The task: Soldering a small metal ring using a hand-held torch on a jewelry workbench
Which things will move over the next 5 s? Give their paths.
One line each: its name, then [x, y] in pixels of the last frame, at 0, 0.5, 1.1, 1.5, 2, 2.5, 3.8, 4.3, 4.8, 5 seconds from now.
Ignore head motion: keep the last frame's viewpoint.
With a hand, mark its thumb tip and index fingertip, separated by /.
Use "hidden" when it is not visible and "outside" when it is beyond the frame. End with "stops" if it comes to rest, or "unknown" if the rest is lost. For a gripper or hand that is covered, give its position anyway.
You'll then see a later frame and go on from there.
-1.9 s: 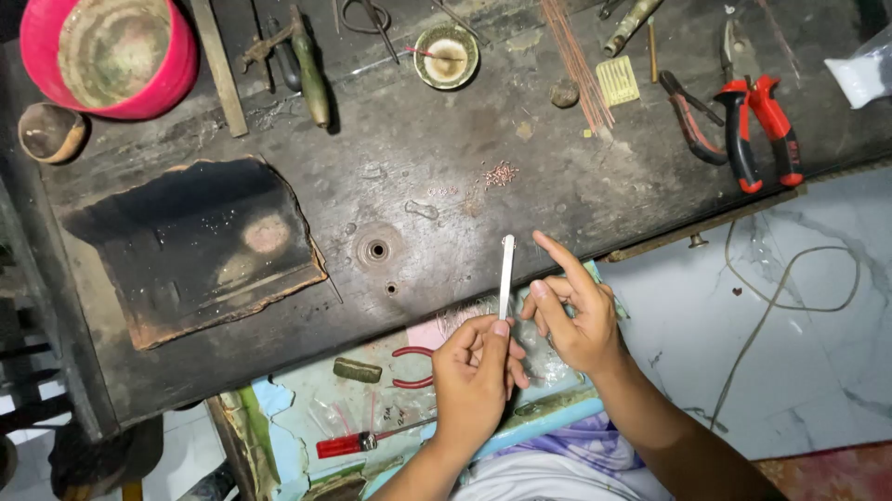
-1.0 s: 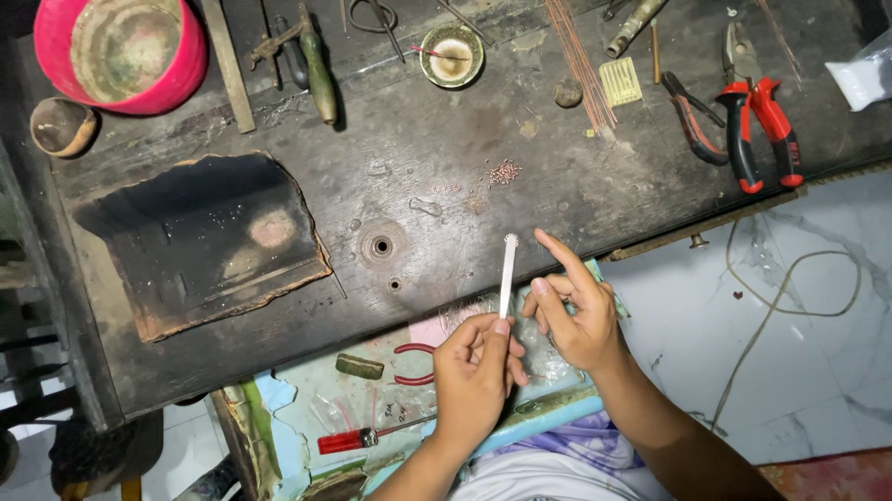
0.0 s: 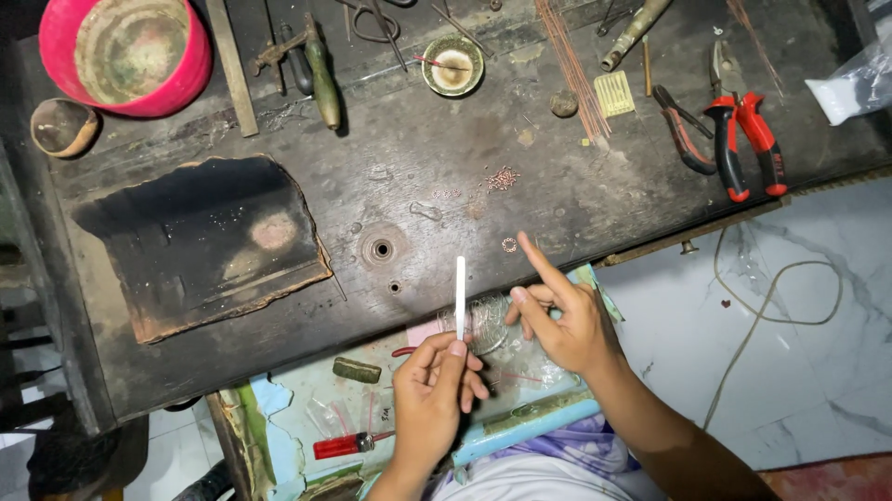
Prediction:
metal tweezers: [460, 309] [378, 378] [412, 403] stops
small copper ring: [509, 244] [509, 244] [509, 244] [509, 244] [509, 244] [509, 244] [417, 264] [430, 255] stops
small green flux bowl: [452, 65] [452, 65] [452, 65] [461, 60] [446, 121] [394, 278] stops
thin red applicator stick: [440, 63] [440, 63] [440, 63] hidden hidden hidden [385, 283] stops
left hand: [460, 345]/[473, 343] [368, 390]/[378, 380] [426, 299]/[401, 278] [480, 88]/[442, 11] [452, 159]/[437, 72] [409, 306]/[388, 233] [362, 296]/[367, 289] [354, 297]/[359, 294] stops
right hand: [515, 294]/[518, 234] [500, 300]/[495, 212] [513, 294]/[499, 225] [517, 290]/[503, 225] [516, 290]/[499, 231] [519, 287]/[497, 237] [425, 270]/[419, 232] [441, 261]/[437, 234] stops

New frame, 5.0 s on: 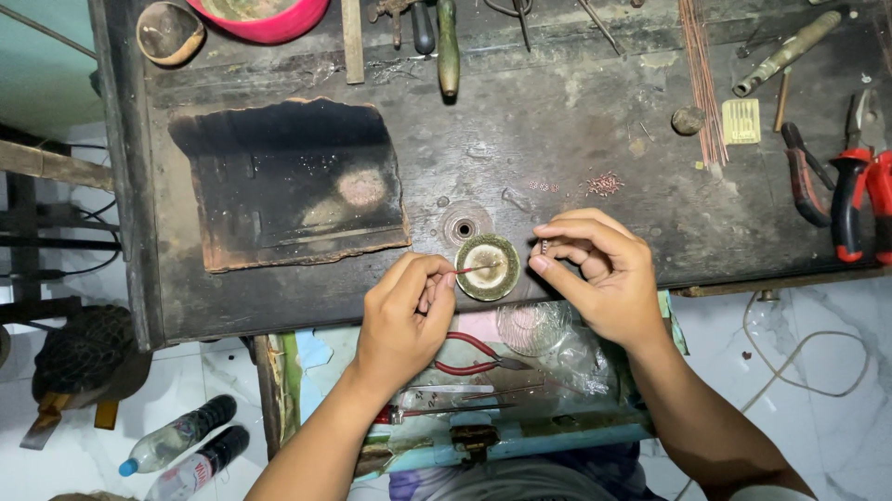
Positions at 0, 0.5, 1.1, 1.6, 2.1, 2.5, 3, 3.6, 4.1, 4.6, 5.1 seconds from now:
small copper ring: [542, 248] [536, 255] [529, 272] [527, 275] [527, 275] [525, 276] [527, 277] [529, 265] [530, 265] [528, 268] [528, 274]
thin red applicator stick: [471, 269] [473, 274] [483, 287] [483, 289] [482, 286] [482, 288] [481, 288] [464, 266] [470, 272] [469, 277] [478, 291]
left hand: [446, 276]/[453, 276] [444, 277]/[452, 279] [461, 293]/[468, 291] [464, 296]/[470, 291] [462, 293]/[468, 288] [463, 295]/[469, 291] [462, 296]/[468, 291] [443, 271]/[447, 273] [448, 277]/[452, 279] [448, 281]/[453, 285] [454, 291]/[460, 296]
right hand: [536, 259]/[540, 233] [527, 272]/[531, 242] [524, 286]/[529, 257] [523, 289]/[527, 268] [524, 290]/[527, 267] [524, 292]/[525, 267] [523, 291]/[526, 268] [524, 282]/[528, 256] [526, 280]/[529, 257] [523, 282]/[526, 259] [523, 289]/[526, 266]

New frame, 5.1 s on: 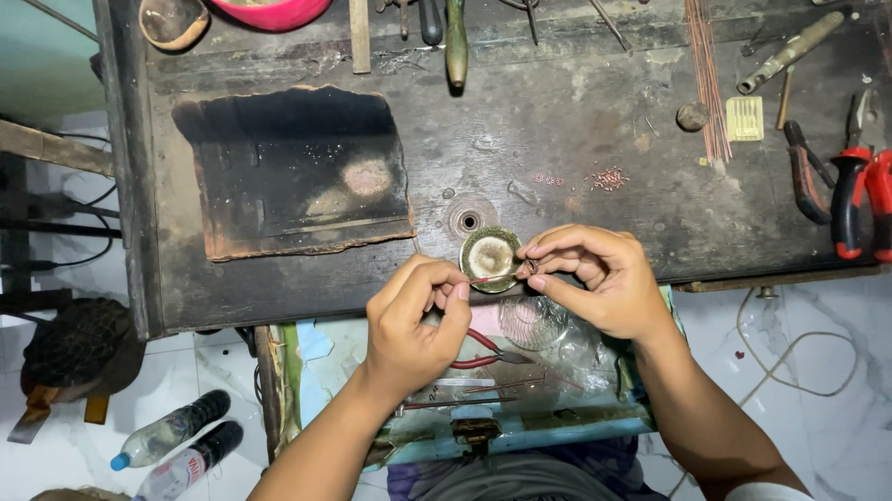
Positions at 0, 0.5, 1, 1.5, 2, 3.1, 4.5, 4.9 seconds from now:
thin red applicator stick: [488, 280] [489, 279] [489, 276] [490, 275] [490, 277] [475, 262] [485, 280] [488, 279]
left hand: [461, 282]/[467, 286] [464, 282]/[471, 284] [466, 280]/[473, 281] [467, 280]/[473, 280] [468, 283]/[474, 279] [451, 271]/[456, 270] [460, 285]/[466, 290] [464, 281]/[470, 286]

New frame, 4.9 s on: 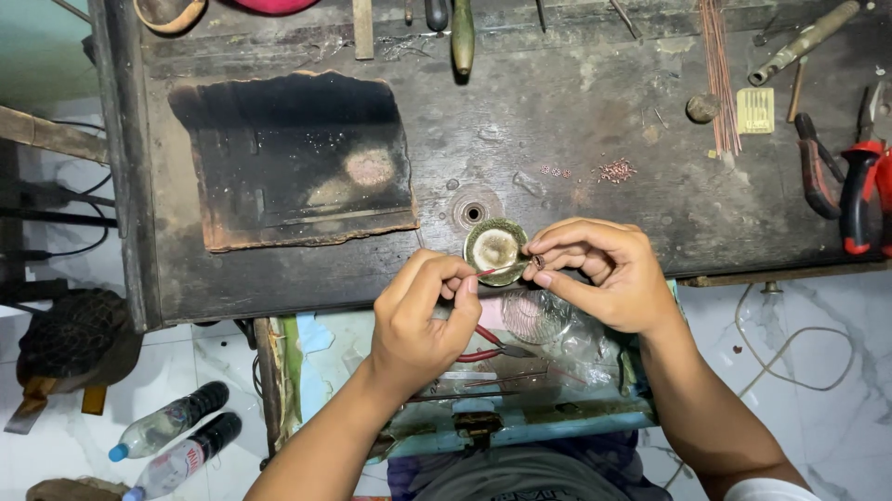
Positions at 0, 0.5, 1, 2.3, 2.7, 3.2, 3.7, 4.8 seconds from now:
thin red applicator stick: [493, 271] [496, 270] [496, 271] [497, 271] [494, 270] [481, 255] [483, 267] [498, 271]
left hand: [469, 274]/[475, 279] [473, 276]/[478, 278] [472, 275]/[477, 277] [474, 275]/[480, 274] [472, 274]/[477, 273] [458, 261]/[461, 265] [458, 270]/[462, 276] [475, 276]/[480, 275]

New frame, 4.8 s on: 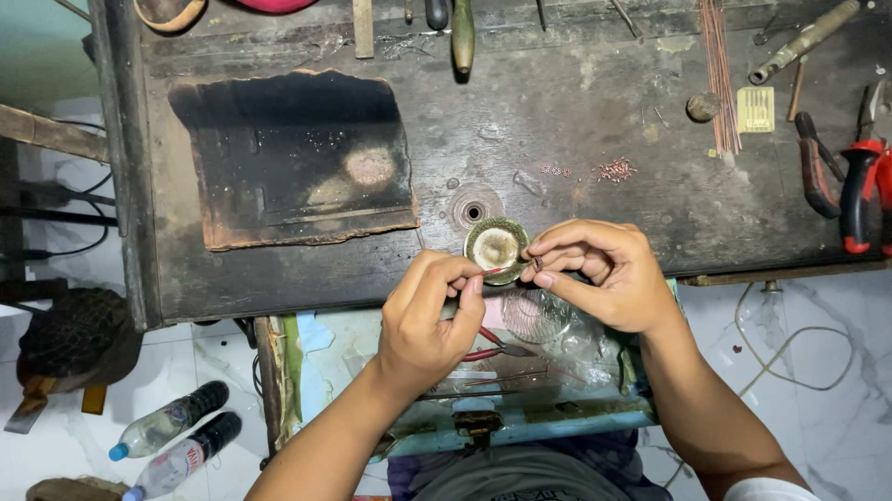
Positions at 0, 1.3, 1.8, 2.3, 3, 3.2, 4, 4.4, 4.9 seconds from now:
thin red applicator stick: [498, 270] [484, 258] [481, 262] [482, 268] [498, 274] [498, 272] [500, 276] [500, 275] [483, 256]
left hand: [475, 275]/[480, 274] [461, 266]/[463, 273] [459, 268]/[461, 278] [460, 272]/[458, 282] [477, 280]/[480, 284] [479, 277]/[482, 281] [480, 278]/[481, 280] [479, 284]/[483, 285] [459, 268]/[461, 270]

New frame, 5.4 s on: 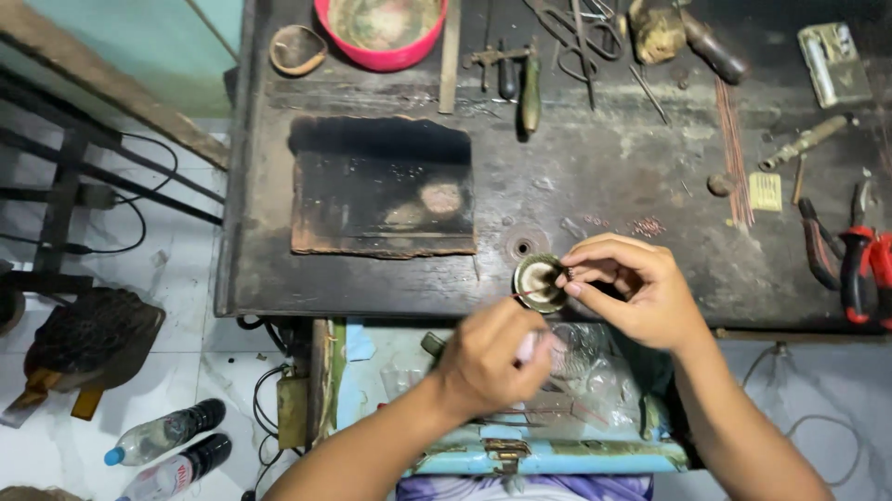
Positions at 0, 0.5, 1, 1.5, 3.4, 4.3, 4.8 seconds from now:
small copper ring: [567, 274] [521, 247] [480, 222] [442, 200] stops
light blue workbench drawer: [505, 398] [505, 398] [505, 398] [505, 398] [502, 345] [540, 371] [540, 371]
hand-held soldering torch: hidden hidden hidden hidden hidden [31, 362] [329, 405]
left hand: [548, 337]/[541, 330] [554, 365]/[545, 360] [553, 366]/[536, 363] [549, 363]/[537, 357] [233, 338]/[256, 327] [112, 401]/[133, 417] [387, 424]/[404, 413]
right hand: [570, 289]/[567, 267] [472, 212]/[436, 176] [461, 208]/[420, 165] [634, 285]/[645, 278] [587, 329]/[594, 344] [458, 454]/[441, 418] [417, 449]/[402, 455]

